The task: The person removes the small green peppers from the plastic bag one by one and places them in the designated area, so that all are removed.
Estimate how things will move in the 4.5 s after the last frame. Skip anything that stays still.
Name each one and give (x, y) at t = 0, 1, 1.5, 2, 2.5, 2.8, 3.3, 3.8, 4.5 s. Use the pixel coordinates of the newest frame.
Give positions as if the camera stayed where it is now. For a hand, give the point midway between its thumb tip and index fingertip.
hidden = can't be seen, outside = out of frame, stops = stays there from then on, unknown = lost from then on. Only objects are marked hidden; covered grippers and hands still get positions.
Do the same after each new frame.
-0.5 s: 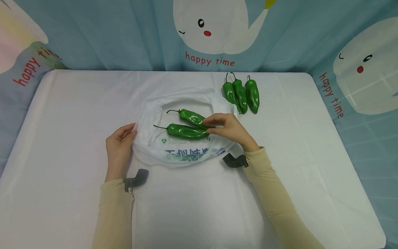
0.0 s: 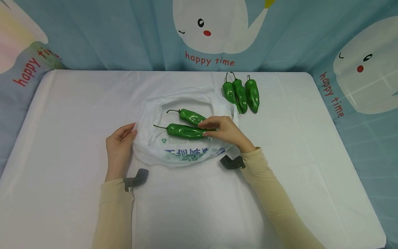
green pepper with curved stem: (187, 131) (185, 131) (185, 130) (183, 133) (182, 134) (181, 134) (181, 133) (183, 126) (193, 115)
right hand: (197, 131) (193, 136) (191, 138) (191, 139) (189, 140) (190, 139) (190, 136) (193, 131) (204, 120)

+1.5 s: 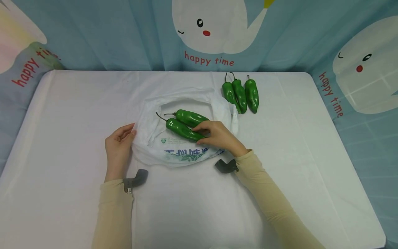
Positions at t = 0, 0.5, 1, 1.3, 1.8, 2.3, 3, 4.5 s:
green pepper with curved stem: (185, 131) (183, 133) (181, 135) (181, 134) (180, 133) (182, 126) (193, 115) (227, 90)
right hand: (191, 138) (190, 139) (188, 140) (189, 139) (190, 137) (193, 131) (204, 120) (236, 97)

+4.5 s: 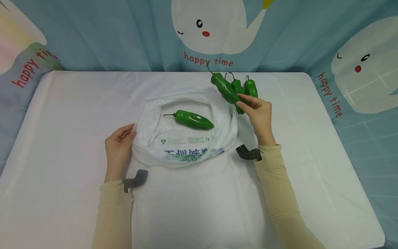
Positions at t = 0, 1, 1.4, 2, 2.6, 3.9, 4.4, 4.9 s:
green pepper with curved stem: (226, 90) (258, 86) (265, 90) (263, 92) stops
right hand: (235, 98) (264, 94) (269, 97) (268, 99) (265, 103) (268, 99) (262, 95) (244, 94)

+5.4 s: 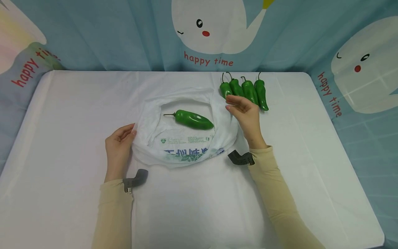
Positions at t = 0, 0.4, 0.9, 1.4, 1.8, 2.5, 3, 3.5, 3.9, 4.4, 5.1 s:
plump green pepper: (193, 120) (193, 120) (193, 120) (194, 118) (193, 120) (189, 123) (191, 120) (196, 114) (200, 111) (210, 104) (228, 95)
right hand: (224, 101) (210, 109) (203, 115) (201, 119) (200, 121) (195, 127) (197, 125) (202, 119) (209, 115) (219, 110) (236, 101)

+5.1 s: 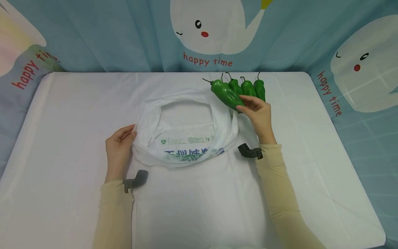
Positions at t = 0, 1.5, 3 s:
plump green pepper: (228, 95) (266, 88) (271, 95)
right hand: (236, 101) (270, 95) (272, 103)

